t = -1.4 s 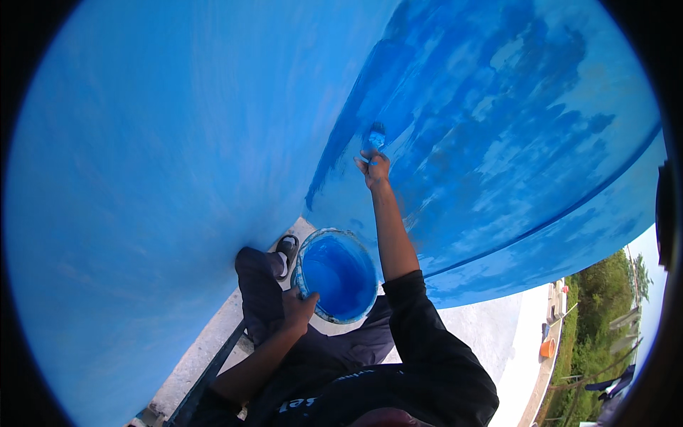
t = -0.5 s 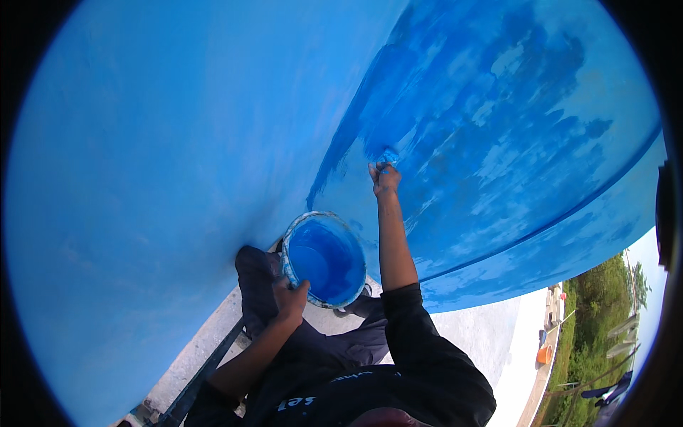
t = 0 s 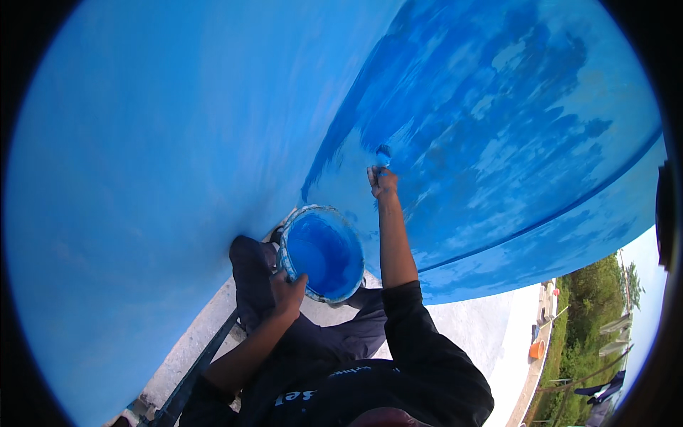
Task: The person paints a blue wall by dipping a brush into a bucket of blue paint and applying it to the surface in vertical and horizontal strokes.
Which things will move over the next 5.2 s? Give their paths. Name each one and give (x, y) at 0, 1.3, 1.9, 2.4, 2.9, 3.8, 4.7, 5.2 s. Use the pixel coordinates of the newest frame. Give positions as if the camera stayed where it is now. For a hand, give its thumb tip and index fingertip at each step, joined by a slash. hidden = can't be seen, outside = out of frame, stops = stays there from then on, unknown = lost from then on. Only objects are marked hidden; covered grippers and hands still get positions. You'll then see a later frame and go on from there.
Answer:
blue paint bucket: (321, 253) (319, 253) (316, 252) (319, 246) (324, 251) (335, 260) stops
blue paintbrush: (382, 162) (381, 171) (392, 157) (341, 250) (329, 255) (333, 266) (330, 270) (327, 261)
right hand: (387, 163)/(382, 164) (380, 173)/(376, 174) (391, 164)/(387, 164) (355, 257)/(350, 258) (338, 260)/(336, 263) (343, 272)/(340, 273) (340, 279)/(338, 271) (337, 264)/(336, 270)

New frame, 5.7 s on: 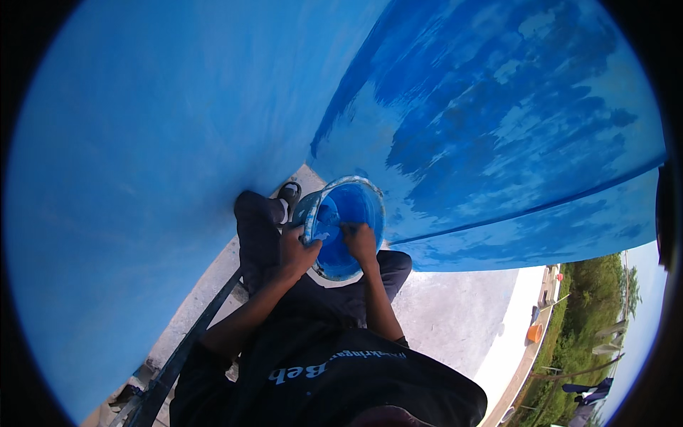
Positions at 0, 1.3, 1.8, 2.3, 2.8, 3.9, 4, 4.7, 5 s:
blue paint bucket: (340, 227) (339, 232) (341, 237) (343, 231) (342, 234) (336, 224) (335, 225) (329, 221) (327, 223)
blue paintbrush: (332, 219) (325, 229) (327, 232) (333, 214) (329, 221) (327, 223) (327, 223) (334, 218) (337, 213)
left hand: (318, 243)/(311, 235) (314, 242)/(312, 236) (320, 247)/(314, 241) (318, 242)/(311, 235) (319, 242)/(311, 236) (309, 235)/(306, 230) (309, 235)/(306, 230) (306, 233)/(297, 226) (305, 236)/(297, 229)
right hand: (343, 224)/(344, 224) (329, 233)/(327, 232) (332, 236)/(328, 233) (338, 224)/(341, 223) (333, 234)/(330, 229) (337, 233)/(335, 231) (337, 233)/(336, 231) (343, 229)/(339, 230) (344, 224)/(341, 228)

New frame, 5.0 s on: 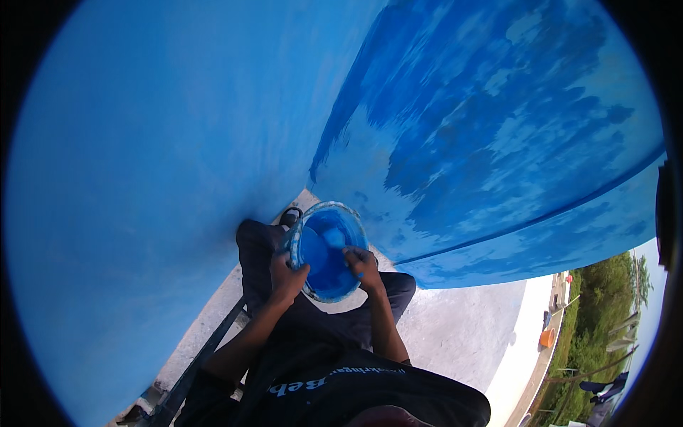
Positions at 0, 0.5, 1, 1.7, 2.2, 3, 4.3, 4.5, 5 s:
blue paint bucket: (328, 251) (324, 243) (319, 236) (314, 235) (316, 236) (308, 243) (300, 256) (300, 258) (292, 261)
blue paintbrush: (337, 240) (341, 221) (374, 173) (369, 166) (379, 170) (351, 199) (339, 162) (333, 182) (338, 174)
left hand: (306, 265)/(299, 258) (301, 261)/(292, 252) (294, 257)/(289, 251) (291, 260)/(284, 255) (292, 261)/(286, 253) (278, 267)/(276, 258) (270, 262)/(268, 258) (271, 261)/(269, 256) (266, 267)/(258, 258)
right hand: (345, 250)/(342, 254) (349, 233)/(344, 233) (376, 186)/(371, 184) (368, 170)/(363, 172) (377, 178)/(370, 180) (352, 201)/(347, 203) (339, 172)/(336, 171) (334, 188)/(330, 192) (339, 185)/(337, 184)

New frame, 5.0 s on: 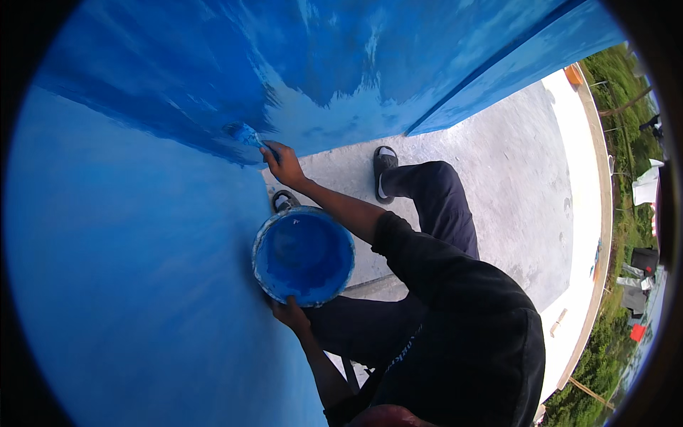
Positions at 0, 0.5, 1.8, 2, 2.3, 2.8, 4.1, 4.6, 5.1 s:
blue paintbrush: (251, 138) (252, 135) (218, 119) (196, 105) (261, 135) (251, 114) (283, 111) (267, 74) (298, 140)
right hand: (263, 148)/(262, 145) (266, 148)/(265, 154) (229, 129)/(221, 137) (208, 129)/(201, 130) (265, 144)/(261, 149) (262, 135)/(256, 136) (292, 134)/(286, 132) (288, 106)/(270, 107) (304, 146)/(300, 156)

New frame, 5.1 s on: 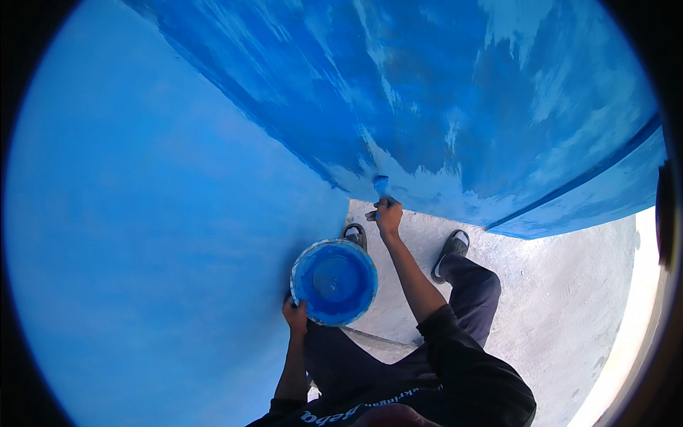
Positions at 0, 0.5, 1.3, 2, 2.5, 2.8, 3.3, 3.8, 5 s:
blue paint bucket: (334, 283) (345, 267) (346, 269) (343, 270) (346, 261) (345, 263) (336, 287) (334, 307) (339, 310)
blue paintbrush: (381, 188) (375, 182) (362, 195) (327, 219) (298, 217) (287, 208) (292, 210) (337, 210) (323, 206)
left hand: (303, 300)/(304, 297) (313, 289)/(314, 289) (323, 290)/(319, 287) (325, 290)/(321, 288) (332, 285)/(331, 281) (333, 286)/(331, 284) (334, 316)/(332, 313) (329, 339)/(326, 337) (334, 341)/(330, 337)
right hand: (383, 195)/(377, 202) (376, 210)/(371, 202) (367, 218)/(363, 216) (332, 242)/(330, 241) (302, 241)/(306, 238) (288, 225)/(294, 225) (292, 215)/(291, 214) (332, 213)/(335, 216) (323, 215)/(322, 215)

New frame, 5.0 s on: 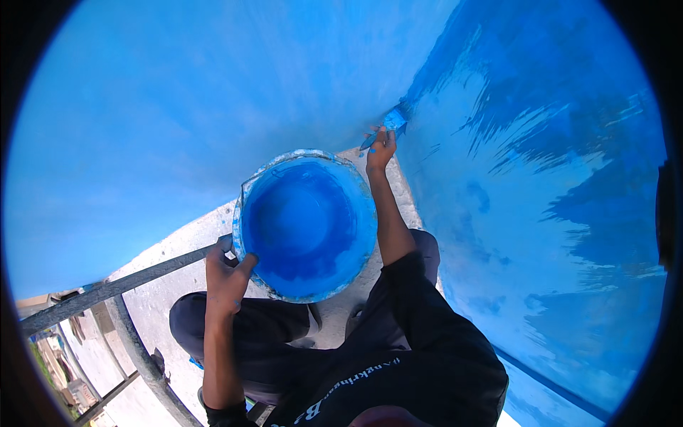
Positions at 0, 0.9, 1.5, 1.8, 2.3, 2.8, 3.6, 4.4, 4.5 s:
blue paint bucket: (305, 227) (305, 224) (305, 225) (306, 225) (304, 226) (316, 208) (292, 227) stops
blue paintbrush: (392, 122) (385, 152) (396, 130) (385, 152) (405, 116) (421, 99) (362, 213) (317, 215) (315, 214)
left hand: (254, 257)/(252, 246) (255, 257)/(252, 242) (255, 258)/(252, 242) (256, 256)/(252, 242) (255, 254)/(252, 244) (260, 221)/(255, 221) (257, 216)/(247, 210) (253, 214)/(245, 217) (253, 214)/(245, 217)
right hand: (381, 127)/(377, 126) (381, 152)/(379, 151) (387, 134)/(382, 131) (379, 153)/(377, 151) (397, 122)/(391, 118) (414, 109)/(407, 103) (381, 225)/(377, 224) (328, 231)/(331, 231) (327, 230)/(330, 230)

